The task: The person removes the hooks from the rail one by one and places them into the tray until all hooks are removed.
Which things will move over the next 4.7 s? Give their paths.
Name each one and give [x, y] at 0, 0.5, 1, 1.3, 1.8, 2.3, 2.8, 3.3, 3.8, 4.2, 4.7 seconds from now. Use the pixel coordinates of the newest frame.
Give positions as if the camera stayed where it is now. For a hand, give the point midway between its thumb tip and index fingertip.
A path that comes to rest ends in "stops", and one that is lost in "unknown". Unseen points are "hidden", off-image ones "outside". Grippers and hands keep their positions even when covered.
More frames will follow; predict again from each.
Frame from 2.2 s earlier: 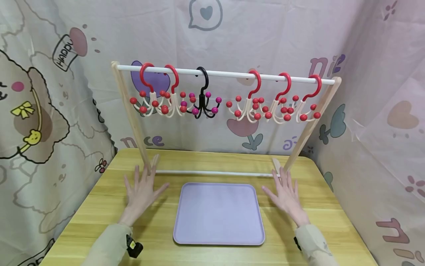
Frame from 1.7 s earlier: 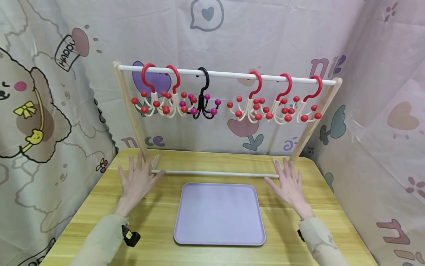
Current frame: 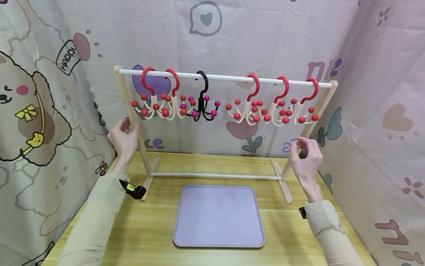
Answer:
red and cream multi-prong hook: [300, 106] [300, 106] [300, 106] [300, 106] [301, 106] [301, 106] [300, 104] [299, 103] [299, 100] [301, 97] [304, 98]
right hand: [294, 141] [306, 122] [312, 100] [310, 95] [307, 93] [306, 92] [306, 90] [305, 90] [304, 90] [308, 88] [316, 84]

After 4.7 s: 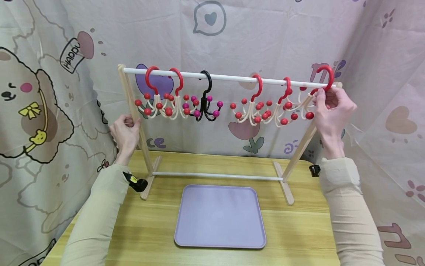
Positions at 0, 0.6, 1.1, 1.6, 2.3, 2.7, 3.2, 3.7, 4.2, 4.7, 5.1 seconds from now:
red and cream multi-prong hook: [308, 99] [315, 101] [307, 108] [278, 123] [218, 173] [201, 190] [196, 192] stops
right hand: [320, 85] [332, 85] [324, 91] [290, 108] [221, 165] [201, 185] [195, 189] [195, 191] [195, 191] [195, 190] [200, 185]

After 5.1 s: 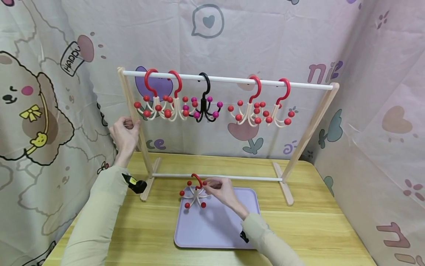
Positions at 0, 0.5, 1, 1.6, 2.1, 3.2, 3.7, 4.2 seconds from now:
right hand: [200, 186] [218, 164] [239, 141] [255, 123] [270, 113] [284, 95] stops

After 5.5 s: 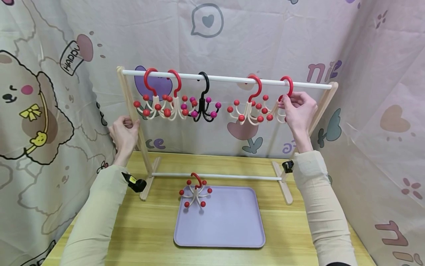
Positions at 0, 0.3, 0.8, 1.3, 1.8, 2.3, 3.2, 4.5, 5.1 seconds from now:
red and cream multi-prong hook: [277, 105] [279, 103] [284, 100] [289, 99] [294, 113] [282, 141] [240, 180] [222, 193] [221, 193]
right hand: [282, 92] [285, 92] [294, 90] [303, 90] [311, 104] [294, 135] [245, 175] [224, 188] [222, 190]

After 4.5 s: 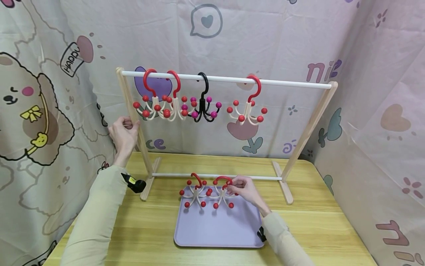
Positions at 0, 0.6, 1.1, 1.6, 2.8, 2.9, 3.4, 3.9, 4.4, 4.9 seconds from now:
right hand: [224, 189] [222, 190] [222, 190] [222, 190] [250, 138] [255, 128] [257, 96] [252, 92] stops

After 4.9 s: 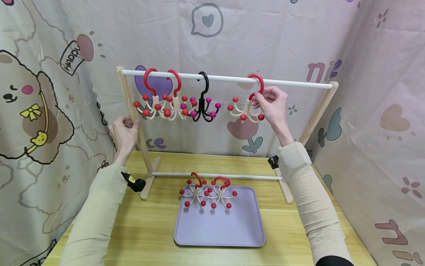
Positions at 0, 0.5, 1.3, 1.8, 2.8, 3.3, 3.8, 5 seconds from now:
red and cream multi-prong hook: [248, 104] [247, 101] [251, 107] [251, 145] [247, 183] [247, 188] [246, 192] [245, 195]
right hand: [254, 92] [254, 90] [262, 101] [258, 140] [255, 177] [253, 183] [250, 187] [249, 190]

